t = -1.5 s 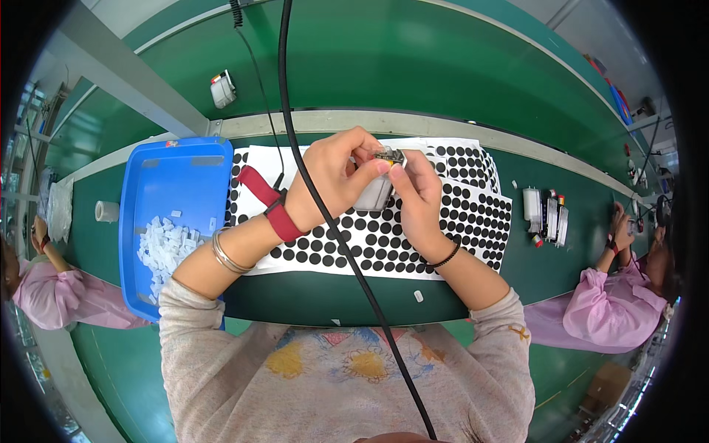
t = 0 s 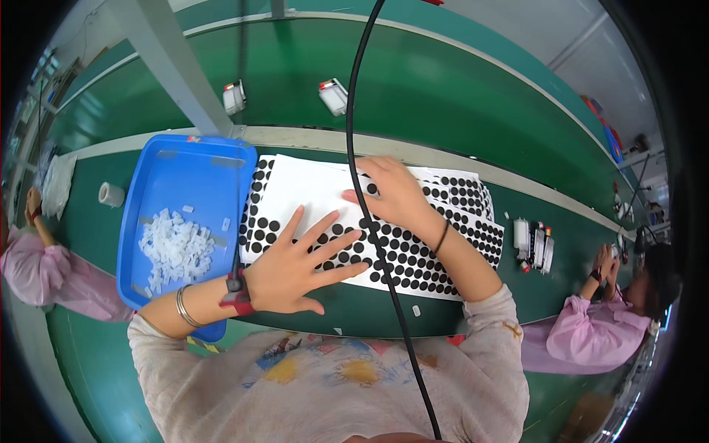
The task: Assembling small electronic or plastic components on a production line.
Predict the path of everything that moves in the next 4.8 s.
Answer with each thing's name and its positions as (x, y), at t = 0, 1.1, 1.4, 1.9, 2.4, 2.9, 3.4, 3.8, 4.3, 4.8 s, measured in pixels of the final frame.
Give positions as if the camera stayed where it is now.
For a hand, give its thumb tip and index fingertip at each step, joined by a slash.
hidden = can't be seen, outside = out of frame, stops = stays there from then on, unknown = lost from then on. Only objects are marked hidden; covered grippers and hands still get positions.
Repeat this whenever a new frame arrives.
clear-cased battery module with red and yellow tip: (333, 96) (316, 113) (348, 193) (339, 201) (337, 211) (335, 208) (356, 220) (362, 223) (352, 214) (364, 221)
small translucent white plastic cap: hidden hidden (248, 189) (331, 198) (335, 205) (339, 203) (360, 217) (368, 220) (361, 197) hidden
left hand: (329, 313)/(363, 269) (224, 231)/(225, 220) (248, 193)/(244, 195) (326, 192)/(322, 186) (326, 202)/(320, 170) (333, 198)/(331, 168) (352, 219)/(368, 174) (359, 221)/(374, 176) (346, 191)/(364, 158) (365, 193)/(380, 168)
right hand: (348, 195)/(357, 163) (305, 121)/(321, 94) (329, 216)/(348, 177) (331, 210)/(340, 185) (355, 216)/(340, 191) (354, 213)/(345, 189) (344, 217)/(360, 199) (349, 218)/(360, 202) (338, 218)/(355, 184) (335, 207)/(360, 181)

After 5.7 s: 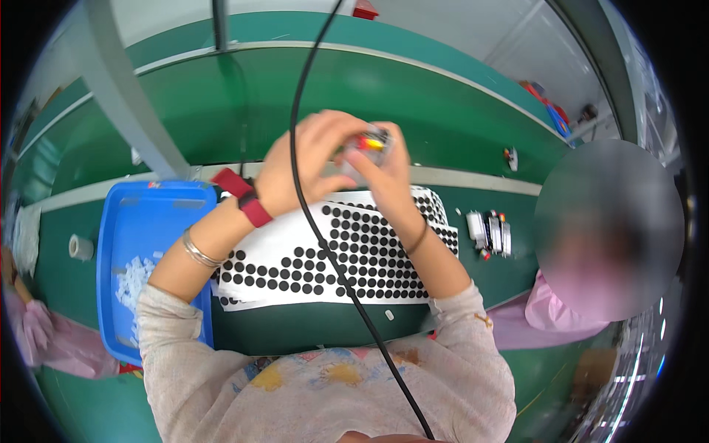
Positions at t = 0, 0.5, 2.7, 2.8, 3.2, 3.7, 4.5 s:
clear-cased battery module with red and yellow tip: (364, 153) (298, 125) (266, 123) stops
clear-cased battery module with red and yellow tip: (512, 158) (512, 158) (512, 158) (512, 158) (508, 144) (334, 231) (328, 268)
left hand: (355, 181)/(366, 120) (316, 266)/(327, 220) unknown
right hand: (348, 151)/(365, 129) (293, 113)/(314, 108) (541, 115)/(552, 115) (506, 144)/(528, 135) (499, 149)/(501, 138) (335, 250)/(330, 209) (327, 220)/(311, 229)

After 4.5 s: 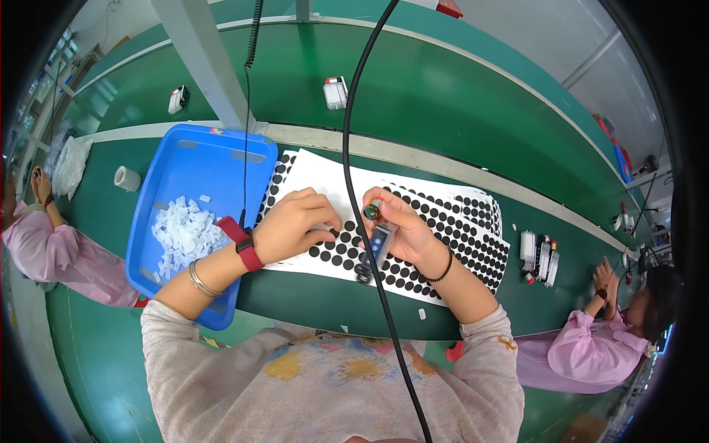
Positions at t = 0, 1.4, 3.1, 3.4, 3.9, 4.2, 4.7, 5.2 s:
clear-cased battery module with red and yellow tip: (376, 246) (361, 243) (426, 181) (444, 183) (600, 237) (590, 242) (569, 222) (572, 234)
round black sticker: (332, 233) (376, 198) hidden hidden hidden hidden hidden hidden
left hand: (332, 239)/(334, 227) (365, 203)/(363, 191) (432, 165)/(438, 146) (444, 172)/(455, 150) (578, 220)/(582, 218) (629, 252)/(630, 174) (621, 249)/(640, 178) (602, 254)/(635, 207)
right hand: (385, 198)/(367, 204) (385, 192)/(367, 185) (418, 181)/(424, 164) (436, 180)/(441, 165) (559, 223)/(557, 218) (563, 234)/(558, 229) (547, 227)/(539, 222) (550, 228)/(543, 224)

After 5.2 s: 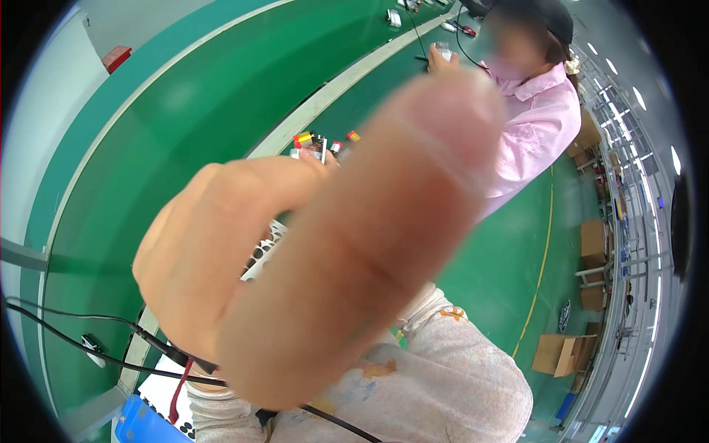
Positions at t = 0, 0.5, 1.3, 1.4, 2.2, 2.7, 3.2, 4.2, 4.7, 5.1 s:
clear-cased battery module with red and yellow tip: (312, 150) (301, 160) (282, 179) (275, 186) (173, 319) (174, 326) (173, 331) (170, 317) stops
left hand: (335, 201)/(237, 44) (303, 209)/(253, 124) (243, 160)/(218, 175) (220, 201)/(204, 208) (154, 322)/(139, 305) (155, 318)/(142, 300) (161, 323)/(155, 306) (147, 324)/(138, 316) (149, 326)/(139, 314) (158, 327)/(148, 311)
right hand: (307, 146)/(302, 147) (298, 145)/(292, 146) (280, 158)/(276, 156) (270, 171)/(268, 166) (169, 323)/(156, 298) (171, 331)/(156, 306) (176, 343)/(159, 318) (167, 328)/(155, 299) (169, 330)/(156, 302) (170, 323)/(157, 289)

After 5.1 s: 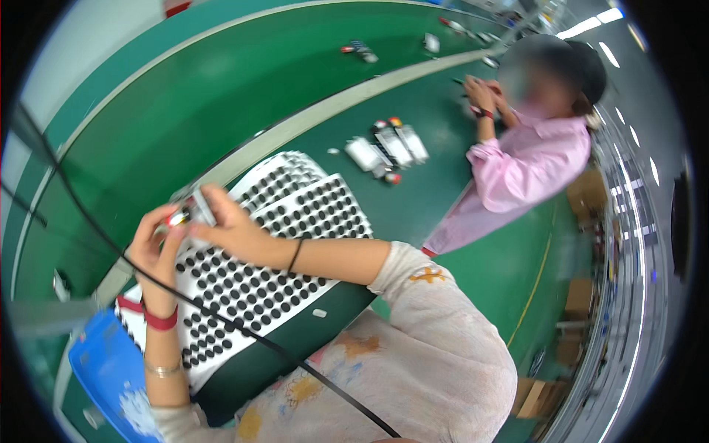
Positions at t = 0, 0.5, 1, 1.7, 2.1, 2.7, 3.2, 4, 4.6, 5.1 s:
clear-cased battery module with red and yellow tip: (195, 218) (207, 214) (202, 216) (205, 221) (210, 219) (214, 220) (227, 213) (228, 232) (216, 215) (210, 225)
small translucent white plastic cap: hidden hidden hidden hidden hidden hidden hidden (115, 367) (189, 213) (187, 226)
left hand: (179, 226)/(175, 207) (193, 227)/(185, 209) (189, 219)/(177, 203) (196, 221)/(180, 217) (198, 223)/(189, 221) (205, 222)/(200, 202) (143, 273)/(137, 265) (119, 373)/(116, 374) (187, 217)/(187, 207) (182, 227)/(178, 218)
right hand: (193, 227)/(192, 192) (204, 228)/(202, 196) (203, 224)/(201, 195) (206, 217)/(198, 195) (211, 213)/(202, 195) (216, 217)/(207, 198) (226, 176)/(208, 191) (212, 205)/(205, 213) (210, 222)/(208, 201) (212, 230)/(206, 206)

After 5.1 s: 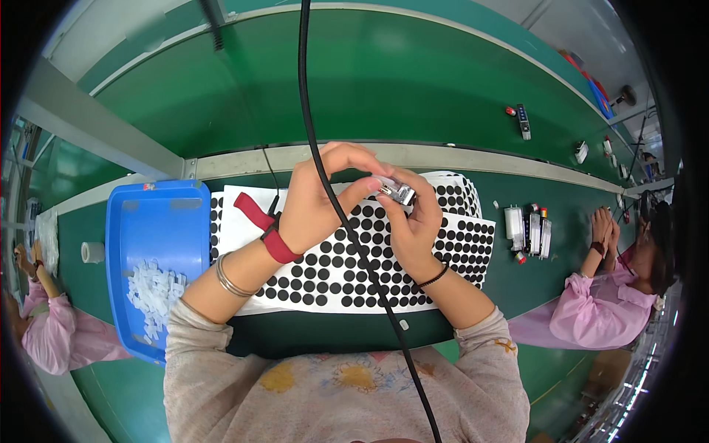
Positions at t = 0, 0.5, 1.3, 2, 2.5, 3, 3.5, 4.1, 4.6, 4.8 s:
clear-cased battery module with red and yellow tip: (394, 194) (388, 196) (390, 201) (396, 221) (398, 229) (395, 232) (396, 238) (394, 241) (398, 234) (397, 231)
small translucent white plastic cap: (384, 182) (382, 190) (385, 195) (393, 219) (397, 230) (393, 231) (394, 237) (392, 243) (397, 234) (395, 228)
left hand: (380, 178)/(379, 168) (375, 183)/(364, 166) (377, 191)/(361, 169) (387, 217)/(405, 157) (396, 232)/(408, 170) (395, 238)/(401, 157) (391, 235)/(407, 162) (387, 237)/(406, 163) (393, 232)/(404, 160) (395, 247)/(402, 155)
right hand: (380, 196)/(393, 173) (375, 200)/(386, 176) (380, 200)/(387, 179) (378, 215)/(397, 199) (382, 225)/(396, 211) (381, 223)/(392, 210) (384, 227)/(391, 219) (385, 232)/(390, 225) (392, 226)/(397, 215) (381, 222)/(396, 209)

